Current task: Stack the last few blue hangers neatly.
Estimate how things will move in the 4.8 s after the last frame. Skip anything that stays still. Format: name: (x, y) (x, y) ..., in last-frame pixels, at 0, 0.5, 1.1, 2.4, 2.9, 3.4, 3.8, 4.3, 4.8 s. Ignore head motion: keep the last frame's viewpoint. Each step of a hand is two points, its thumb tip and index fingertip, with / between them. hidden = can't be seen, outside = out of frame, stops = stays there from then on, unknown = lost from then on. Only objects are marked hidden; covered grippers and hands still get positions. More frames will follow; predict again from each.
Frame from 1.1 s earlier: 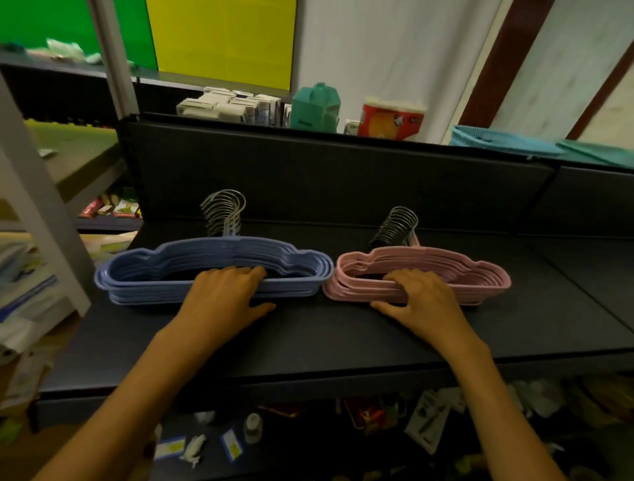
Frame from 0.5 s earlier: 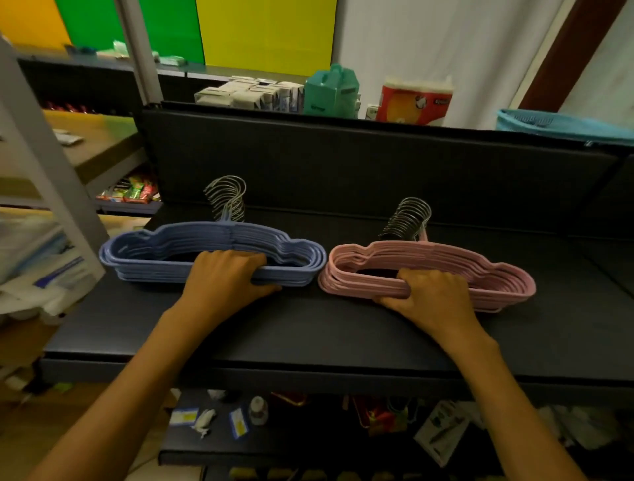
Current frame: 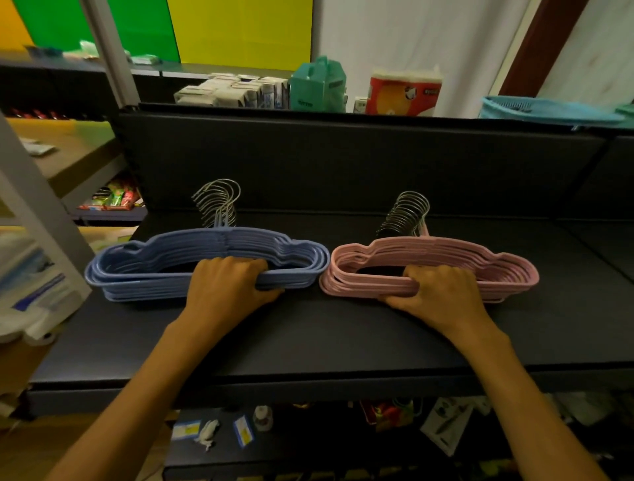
stack of blue hangers: (209, 262) (232, 263) (316, 265) (527, 268) (600, 265) outside outside outside outside
stack of pink hangers: (429, 267) (462, 266) (541, 266) outside outside outside outside outside outside
left hand: (277, 289)/(256, 283) (300, 289)/(280, 286) (375, 293)/(362, 287) (578, 297)/(570, 287) outside outside outside outside outside
right hand: (382, 294)/(405, 286) (418, 294)/(439, 287) (496, 293)/(514, 285) outside outside outside outside outside outside

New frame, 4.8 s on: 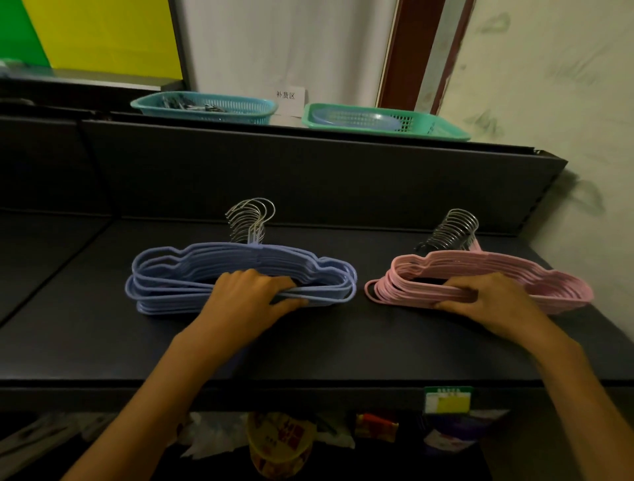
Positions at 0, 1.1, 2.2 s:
stack of blue hangers: (241, 276) (242, 277) (263, 271)
stack of pink hangers: (479, 281) (480, 281) (499, 282)
right hand: (436, 308)/(436, 298) (455, 305)/(455, 302) (449, 302)/(446, 299)

